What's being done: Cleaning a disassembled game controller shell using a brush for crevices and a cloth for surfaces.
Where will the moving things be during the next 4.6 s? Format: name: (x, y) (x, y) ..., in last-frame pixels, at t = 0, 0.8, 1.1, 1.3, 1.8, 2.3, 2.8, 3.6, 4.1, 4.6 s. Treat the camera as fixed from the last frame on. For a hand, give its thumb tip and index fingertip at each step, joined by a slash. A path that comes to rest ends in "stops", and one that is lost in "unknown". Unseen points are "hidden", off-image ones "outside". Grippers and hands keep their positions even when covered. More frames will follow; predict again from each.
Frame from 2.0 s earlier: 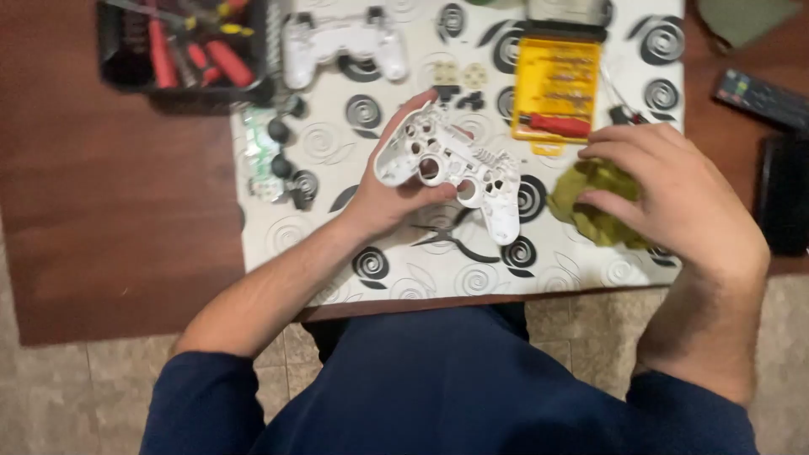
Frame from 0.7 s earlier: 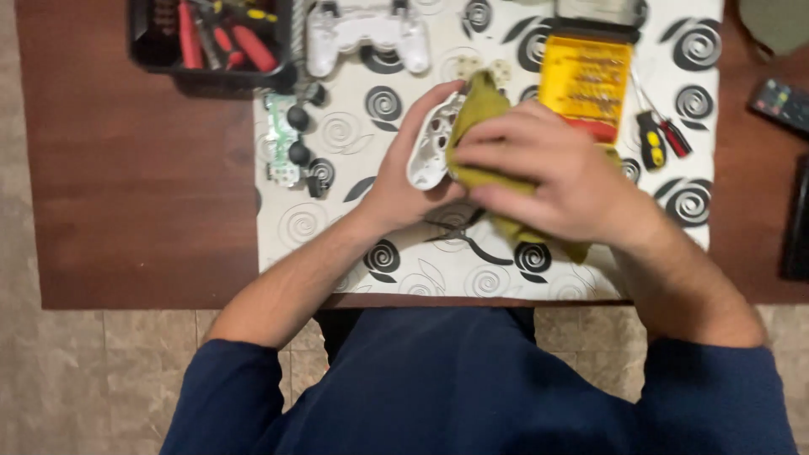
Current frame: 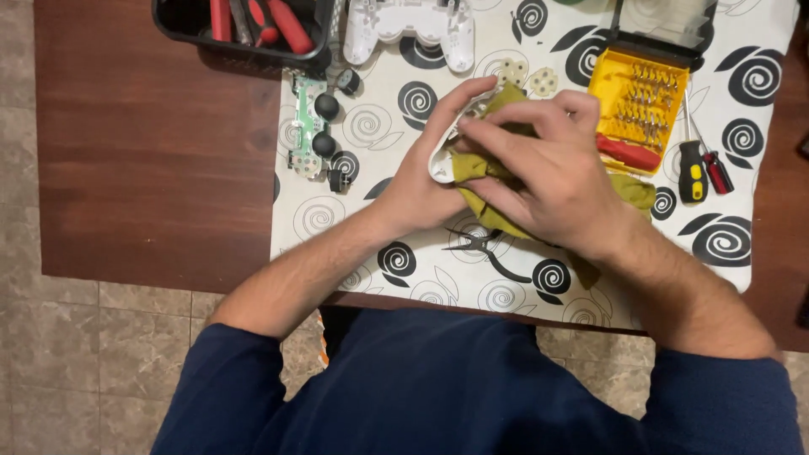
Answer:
white controller front shell with button holes: (450, 149) (463, 129) (468, 136) (480, 149) (480, 141) (463, 127) (460, 125) (463, 128) (472, 141) (476, 149)
olive green cloth: (512, 164) (529, 158) (518, 165) (531, 166) (564, 138) (542, 116) (540, 119) (539, 124) (535, 127) (539, 132)
left hand: (499, 180)/(488, 84) (452, 194)/(489, 94) (451, 193)/(490, 97) (470, 202)/(499, 103) (484, 204)/(489, 99) (471, 188)/(468, 80) (464, 188)/(468, 76) (455, 189)/(473, 80) (453, 196)/(471, 86) (465, 197)/(478, 90)
right hand: (463, 172)/(465, 126) (464, 184)/(464, 152) (469, 185)/(495, 138) (493, 145)/(510, 135) (475, 150)/(495, 153) (466, 183)/(476, 138) (467, 186)/(459, 157) (461, 177)/(466, 163) (496, 156)/(497, 140) (516, 147)/(525, 106)

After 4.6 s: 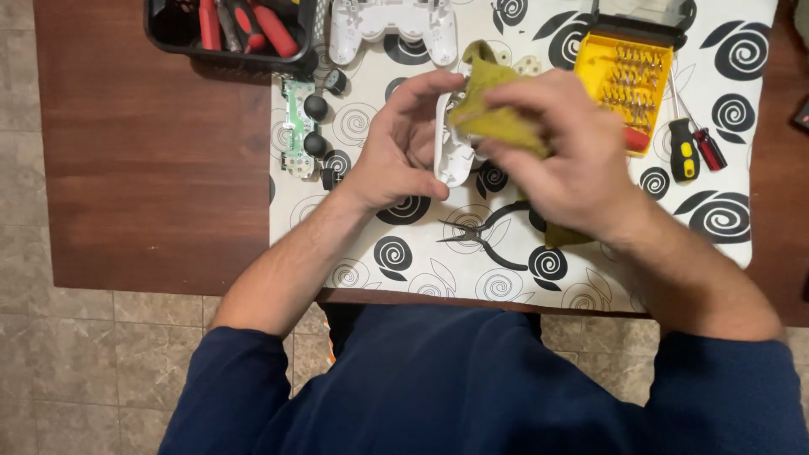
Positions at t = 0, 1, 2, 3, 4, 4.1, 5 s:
white controller front shell with button holes: (456, 142) (501, 120) (505, 121) (474, 146) (489, 123) (455, 129) (475, 104)
olive green cloth: (516, 120) (592, 107) (584, 87) (536, 143) (560, 126) (524, 127) (608, 104)
left hand: (448, 189)/(455, 84) (453, 186)/(457, 64) (454, 191)/(460, 68) (475, 199)/(468, 83) (453, 180)/(453, 71) (453, 179)/(456, 70) (401, 165)/(427, 41)
right hand: (495, 137)/(500, 96) (607, 41)/(644, 11) outside (500, 122)/(487, 108) (527, 97)/(523, 97) (470, 136)/(460, 115) outside

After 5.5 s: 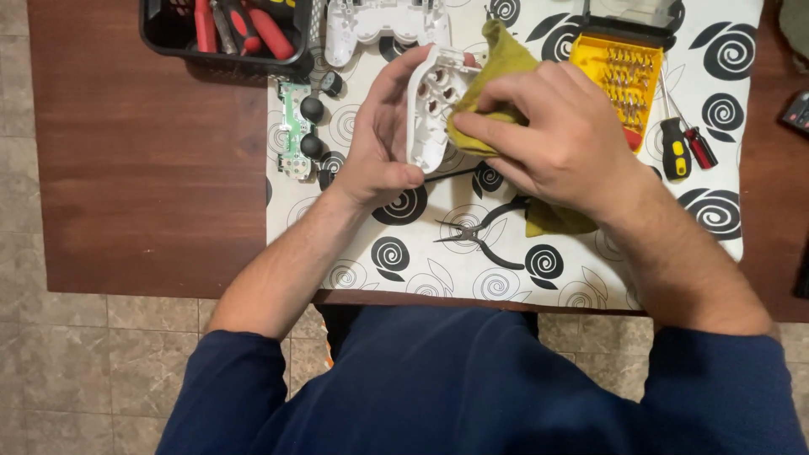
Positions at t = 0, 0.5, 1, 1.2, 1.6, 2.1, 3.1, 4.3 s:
white controller front shell with button holes: (445, 106) (453, 103) (466, 100) (447, 95) (469, 94) (470, 127) (457, 118) (459, 103)
olive green cloth: (518, 114) (521, 113) (551, 124) (526, 118) (587, 109) (567, 147) (527, 135) (535, 138)
left hand: (426, 176)/(428, 54) (427, 174)/(425, 53) (421, 171)/(415, 46) (424, 168)/(414, 46) (401, 157)/(408, 36) (386, 172)/(430, 54) (428, 167)/(439, 63) (450, 189)/(435, 62)
right hand: (474, 135)/(463, 117) (469, 110)/(479, 81) (529, 73)/(559, 78) (465, 129)/(478, 103) outside/(673, 14) (533, 88)/(533, 102) (472, 120)/(482, 98) (475, 130)/(473, 118)

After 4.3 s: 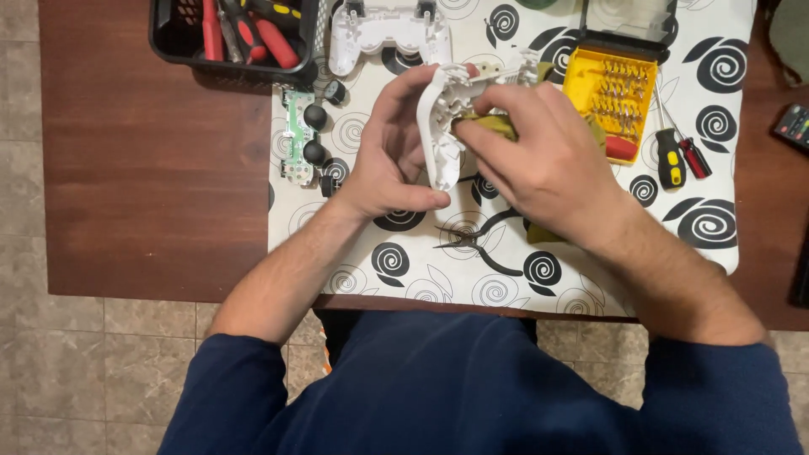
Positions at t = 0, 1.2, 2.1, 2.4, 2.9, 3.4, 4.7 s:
white controller front shell with button holes: (458, 111) (463, 99) (456, 95) (463, 100) (455, 95) (454, 95) (426, 68)
olive green cloth: (531, 145) (548, 172) (540, 181) (537, 200) (545, 174) (541, 189) (561, 171)
left hand: (448, 195)/(434, 72) (434, 182)/(412, 58) (430, 173)/(407, 47) (442, 174)/(421, 50) (425, 177)/(398, 47) (422, 177)/(400, 46) (380, 155)/(350, 17)
right hand: (473, 138)/(471, 125) (508, 121)/(519, 106) (494, 127)/(497, 100) (492, 129)/(490, 108) (530, 88)/(556, 66) (513, 92)/(516, 77) (556, 86)/(543, 70)

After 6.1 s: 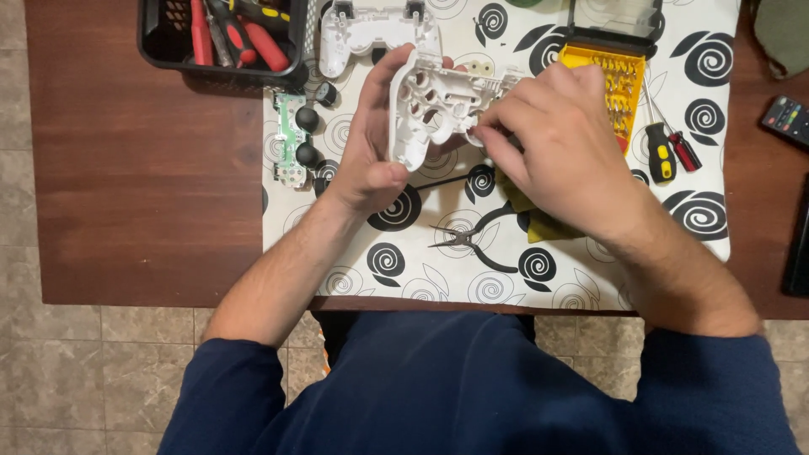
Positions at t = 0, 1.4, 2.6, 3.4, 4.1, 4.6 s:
white controller front shell with button holes: (453, 101) (419, 65) (436, 84) (461, 115) (459, 133) (460, 130)
left hand: (409, 173)/(408, 50) (335, 86)/(363, 74) (348, 92)/(386, 49) (373, 128)/(416, 51) (355, 148)/(416, 58) (356, 146)/(414, 58)
right hand: (478, 132)/(491, 127) (450, 220)/(449, 227) (526, 149)/(534, 129) (517, 84)/(522, 74) (536, 99)/(579, 63) (511, 124)/(555, 99)

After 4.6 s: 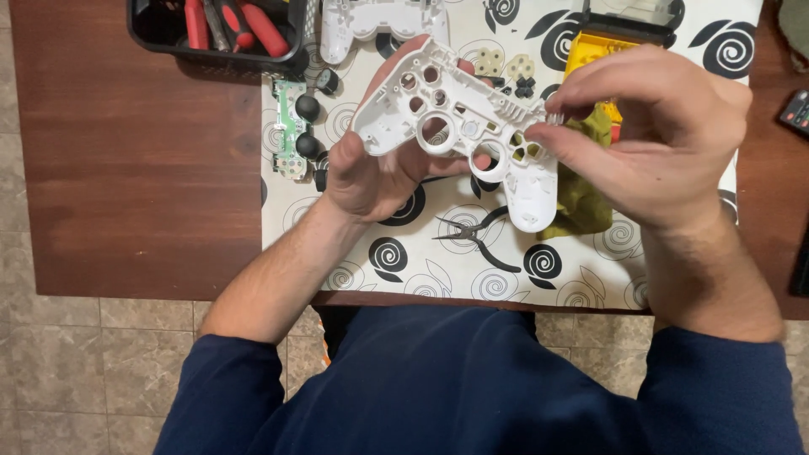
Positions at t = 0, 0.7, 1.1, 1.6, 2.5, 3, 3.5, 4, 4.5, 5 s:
white controller front shell with button holes: (468, 124) (471, 116) (474, 116) (475, 121) (478, 121) (476, 117) (480, 120) (479, 117) (430, 71) (432, 74)
olive green cloth: (579, 183) (579, 183) (579, 183) (579, 183) (579, 183) (579, 183) (579, 183) (579, 183) (579, 183) (606, 179)
left hand: (359, 140)/(420, 45) (384, 149)/(417, 42) (394, 155)/(419, 44) (398, 159)/(423, 50) (405, 157)/(431, 54) (395, 137)/(425, 57) (401, 144)/(430, 59) (402, 139)/(429, 59) (329, 89)/(367, 78) (343, 111)/(370, 15)
right hand: (523, 119)/(571, 93) (527, 88)/(542, 83) (520, 96)/(533, 94) (518, 98)/(533, 92) (520, 107)/(516, 88) (518, 115)/(517, 87) (516, 113)/(516, 95) (518, 111)/(512, 87) (554, 173)/(545, 111) (597, 157)/(600, 138)

